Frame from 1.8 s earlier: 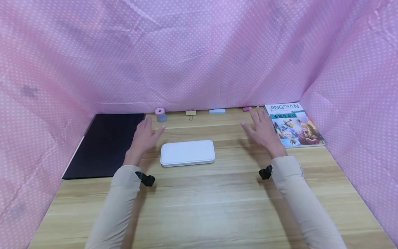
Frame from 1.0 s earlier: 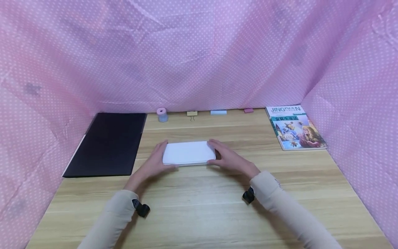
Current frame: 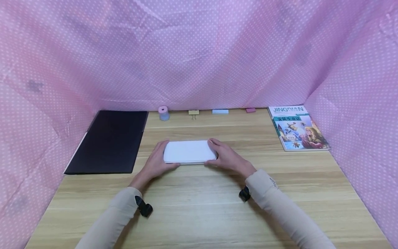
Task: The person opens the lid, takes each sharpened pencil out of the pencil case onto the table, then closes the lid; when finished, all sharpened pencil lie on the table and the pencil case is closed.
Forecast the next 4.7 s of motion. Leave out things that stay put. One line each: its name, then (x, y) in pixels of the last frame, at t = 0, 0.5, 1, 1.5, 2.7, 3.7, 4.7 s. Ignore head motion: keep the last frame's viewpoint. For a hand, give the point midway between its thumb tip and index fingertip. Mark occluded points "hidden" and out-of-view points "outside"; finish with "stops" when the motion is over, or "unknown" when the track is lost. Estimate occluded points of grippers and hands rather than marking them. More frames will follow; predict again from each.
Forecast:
right hand: (205, 153) (205, 153) (205, 153) (205, 153) (211, 133) (201, 146) (208, 145)

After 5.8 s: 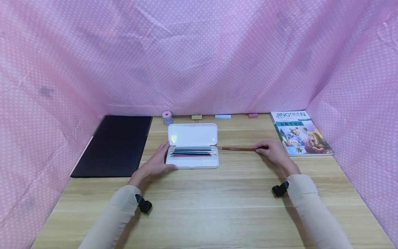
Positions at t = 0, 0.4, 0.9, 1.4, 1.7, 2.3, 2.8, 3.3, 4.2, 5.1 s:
dark blue pencil: hidden hidden (192, 154) (191, 154) (192, 154) (216, 148) (244, 155) (246, 157) (248, 160) (248, 160)
right hand: (255, 149) (256, 150) (231, 145) (201, 155) (202, 156) (229, 151) (256, 158) (258, 157) (231, 147) (202, 158)

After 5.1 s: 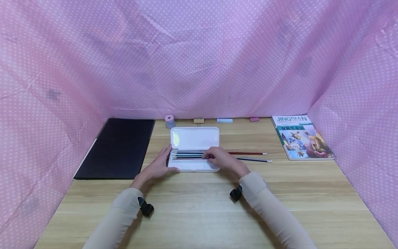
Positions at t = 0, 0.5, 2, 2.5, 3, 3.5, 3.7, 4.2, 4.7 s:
pink pencil: (194, 158) (195, 159) (252, 165) (256, 167) stops
black patterned pencil: hidden hidden hidden hidden hidden (193, 155) (194, 156) (195, 155) (214, 153)
right hand: (204, 161) (205, 159) (263, 167) (256, 160) (217, 154) (203, 157) (204, 157) (205, 157) (225, 155)

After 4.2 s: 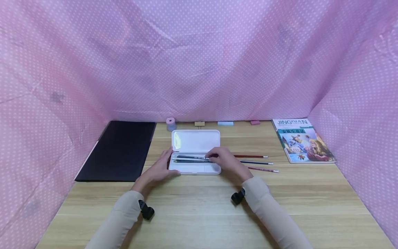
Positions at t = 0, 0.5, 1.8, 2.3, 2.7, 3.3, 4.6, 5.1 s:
black patterned pencil: (197, 158) (214, 156) (255, 176) stops
dark striped pencil: hidden (196, 156) (196, 156) (196, 156) (196, 156) (195, 159) (225, 159) (254, 180)
right hand: (206, 159) (226, 158) (269, 177) (245, 163) (214, 157) (202, 161) (236, 163) (265, 181)

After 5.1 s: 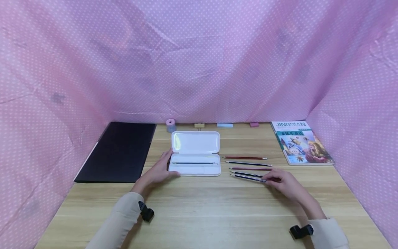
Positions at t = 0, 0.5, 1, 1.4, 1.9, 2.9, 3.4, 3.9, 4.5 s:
navy striped pencil: (195, 163) (195, 163) (195, 163) (195, 163) (194, 163) (207, 160) (240, 172) (260, 190) (263, 191)
right hand: (264, 182) (267, 184) (255, 173) (222, 160) (204, 164) (222, 163) (254, 177) (273, 194) (275, 195)

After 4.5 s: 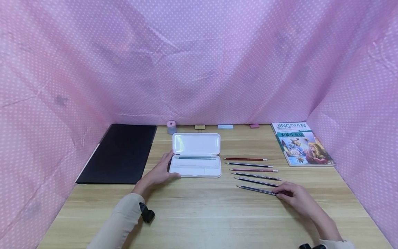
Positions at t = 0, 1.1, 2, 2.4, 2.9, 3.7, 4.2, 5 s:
teal pencil: (197, 158) (197, 158) (196, 161) (196, 165) (197, 164) (226, 164) (257, 188) (267, 200)
right hand: (275, 196) (214, 162) (203, 164) (204, 166) (204, 166) (237, 169) (267, 191) (279, 204)

